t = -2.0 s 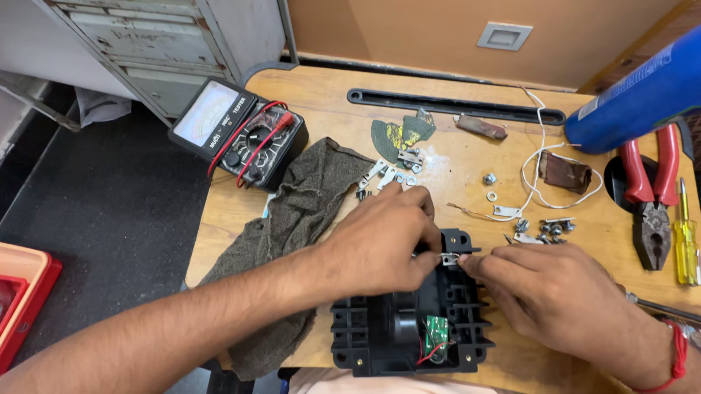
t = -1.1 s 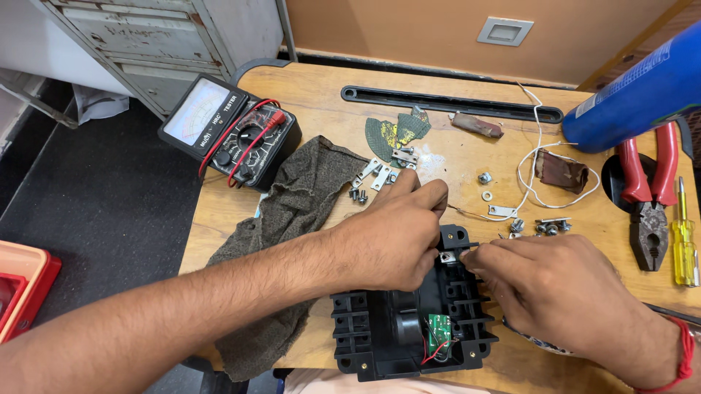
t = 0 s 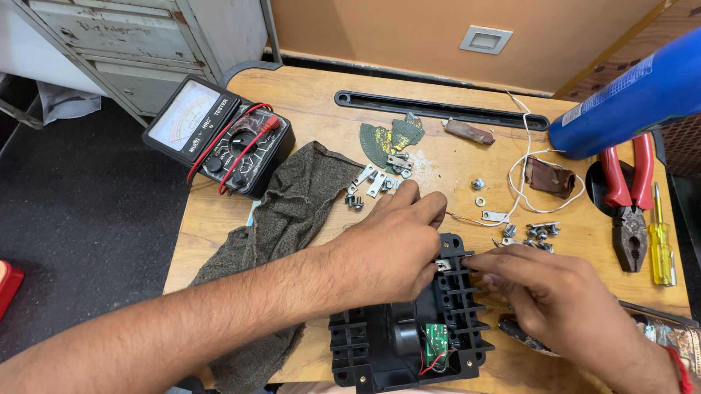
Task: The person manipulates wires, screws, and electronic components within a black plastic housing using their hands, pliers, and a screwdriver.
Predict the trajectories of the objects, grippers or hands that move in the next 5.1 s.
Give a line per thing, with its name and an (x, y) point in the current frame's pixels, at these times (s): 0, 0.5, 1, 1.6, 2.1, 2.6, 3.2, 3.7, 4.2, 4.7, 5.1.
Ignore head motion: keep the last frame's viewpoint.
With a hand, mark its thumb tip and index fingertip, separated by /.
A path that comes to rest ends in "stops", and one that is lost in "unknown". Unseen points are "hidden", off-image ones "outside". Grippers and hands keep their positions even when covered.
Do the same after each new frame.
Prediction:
left hand: (428, 271)/(413, 262) (427, 271)/(413, 262) (425, 270)/(416, 259) (423, 272)/(413, 261) (423, 273)/(410, 265) (426, 271)/(412, 266) (423, 272)/(413, 264) (420, 273)/(411, 264) (415, 281)/(416, 262) (414, 287)/(416, 263) (411, 294)/(420, 267)
right hand: (499, 286)/(474, 261) (521, 305)/(478, 262) (521, 292)/(476, 258) (523, 296)/(475, 261) (520, 291)/(471, 261) (528, 295)/(474, 264) (498, 279)/(493, 267) (486, 278)/(470, 266) (462, 282)/(477, 283) (458, 281)/(484, 318) (476, 279)/(509, 287)

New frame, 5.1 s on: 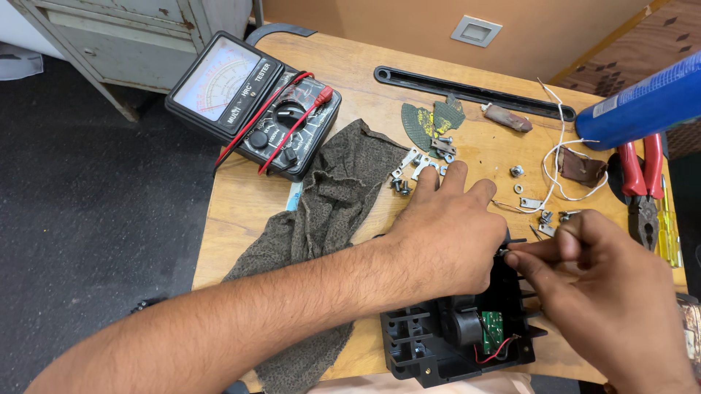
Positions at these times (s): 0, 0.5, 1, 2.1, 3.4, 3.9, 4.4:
small screw with washer: (502, 252) (505, 254) (505, 255) (511, 249) (498, 252) (515, 248) (579, 254)
left hand: (470, 272)/(474, 246) (478, 265)/(473, 248) (478, 266)/(465, 247) (491, 259)/(469, 240) (481, 262)/(468, 248) (473, 270)/(465, 248) (475, 266)/(461, 248)
right hand: (528, 256)/(566, 262) (516, 260)/(554, 273) (531, 251)/(569, 253) (516, 264)/(535, 256) (512, 259)/(535, 248) (527, 256)/(560, 252) (601, 263)/(612, 248)

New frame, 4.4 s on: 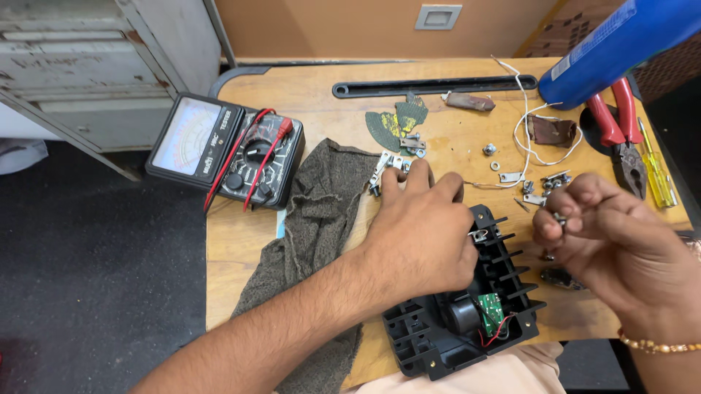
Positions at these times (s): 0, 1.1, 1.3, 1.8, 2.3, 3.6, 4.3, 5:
red-handled pliers: (623, 148) (623, 148) (623, 148) (623, 148) (625, 124) (565, 192) (551, 190) (553, 180)
short white wire lead: hidden (492, 236) (492, 236) (492, 236) (464, 237) (445, 231) (447, 234) (443, 238)
left hand: (457, 253)/(442, 238) (498, 241)/(492, 228) (516, 191)/(579, 222) (466, 172)/(442, 199) (437, 227)/(423, 204) (429, 215)/(426, 208) (430, 216)/(425, 211) (427, 218)/(421, 212)
right hand: (583, 224)/(591, 207) (668, 149)/(657, 171) (595, 244)/(586, 228) (611, 117)/(649, 80) (610, 92)/(642, 88) (570, 148)/(611, 110) (546, 144)/(657, 101) (526, 149)/(640, 98)

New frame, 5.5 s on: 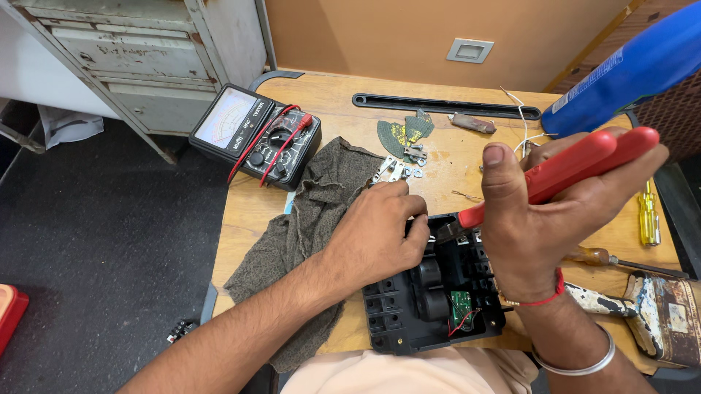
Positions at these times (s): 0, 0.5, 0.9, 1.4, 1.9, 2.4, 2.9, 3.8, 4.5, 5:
red-handled pliers: (526, 192) (525, 191) (549, 217) (664, 201) (654, 212) (609, 229) (605, 230) (573, 223) stops
left hand: (423, 222)/(417, 219) (425, 220)/(419, 220) (427, 223)/(427, 214) (449, 237)/(436, 220) (456, 245)/(440, 240) (465, 245)/(450, 236) (466, 248)/(442, 242) (450, 243)/(438, 240) (449, 249)/(440, 240) (452, 251)/(441, 241)
right hand: (503, 178)/(629, 144) (496, 173)/(607, 142) (637, 147)/(640, 169) outside/(695, 187) outside/(694, 184) (688, 158)/(672, 181) (685, 164)/(666, 184) (658, 169)/(643, 181) (641, 169)/(630, 177) (640, 170)/(628, 175)

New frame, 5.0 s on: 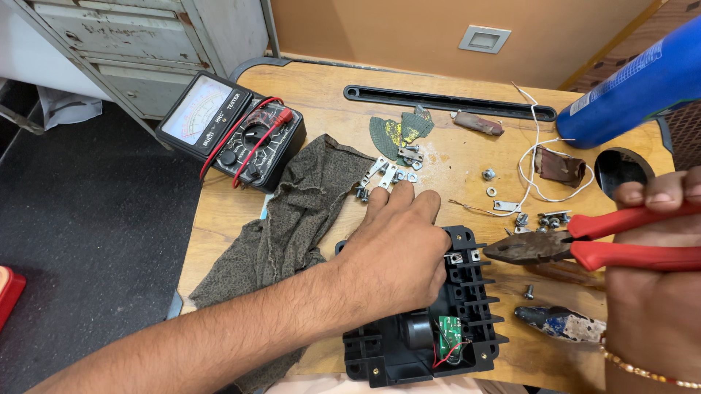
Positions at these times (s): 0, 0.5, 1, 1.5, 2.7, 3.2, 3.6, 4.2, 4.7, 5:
red-handled pliers: (572, 244) (623, 197) (668, 157) (608, 183) (626, 190) stops
small screw with washer: hidden hidden hidden (427, 217) hidden (490, 266) (486, 268) (510, 263) (511, 271) (499, 273)
left hand: (431, 274)/(420, 261) (439, 262)/(426, 253) (476, 248)/(475, 241) (454, 183)/(481, 209) (466, 202)/(490, 178) (447, 327)/(414, 277) (453, 322)/(419, 261) (451, 322)/(421, 267) (453, 319)/(425, 263) (450, 318)/(426, 277)

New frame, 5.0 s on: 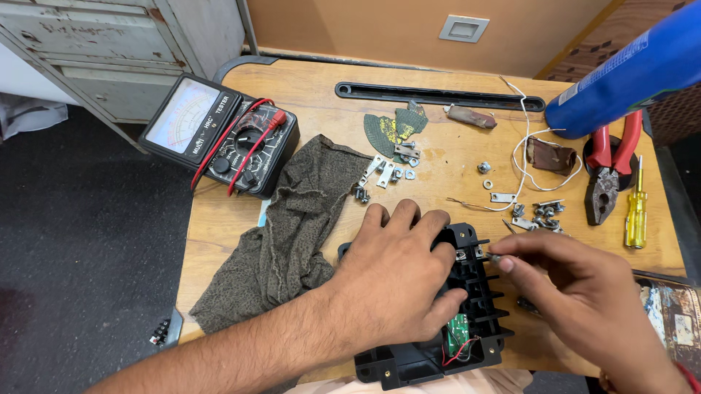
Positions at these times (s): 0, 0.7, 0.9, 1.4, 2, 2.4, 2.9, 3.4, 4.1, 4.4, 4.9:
small screw with washer: (495, 258) (477, 263) (467, 263) (464, 263) (473, 262) (475, 259) (476, 259) (479, 257) (473, 257) stops
left hand: (454, 306)/(427, 267) (439, 292)/(423, 277) (439, 286)/(424, 270) (440, 283)/(424, 267) (447, 266)/(434, 249) (453, 267)/(434, 254) (454, 264)/(436, 252) (455, 267)/(438, 254) (447, 268)/(436, 244) stops
right hand: (507, 269)/(498, 251) (494, 272)/(483, 257) (485, 277)/(478, 256) (486, 281)/(483, 258) (490, 277)/(503, 266) (489, 264)/(508, 254) (487, 262)/(505, 252) (490, 255)/(501, 243) (477, 252)/(476, 249) (480, 256)/(478, 248) (474, 259)/(480, 254)

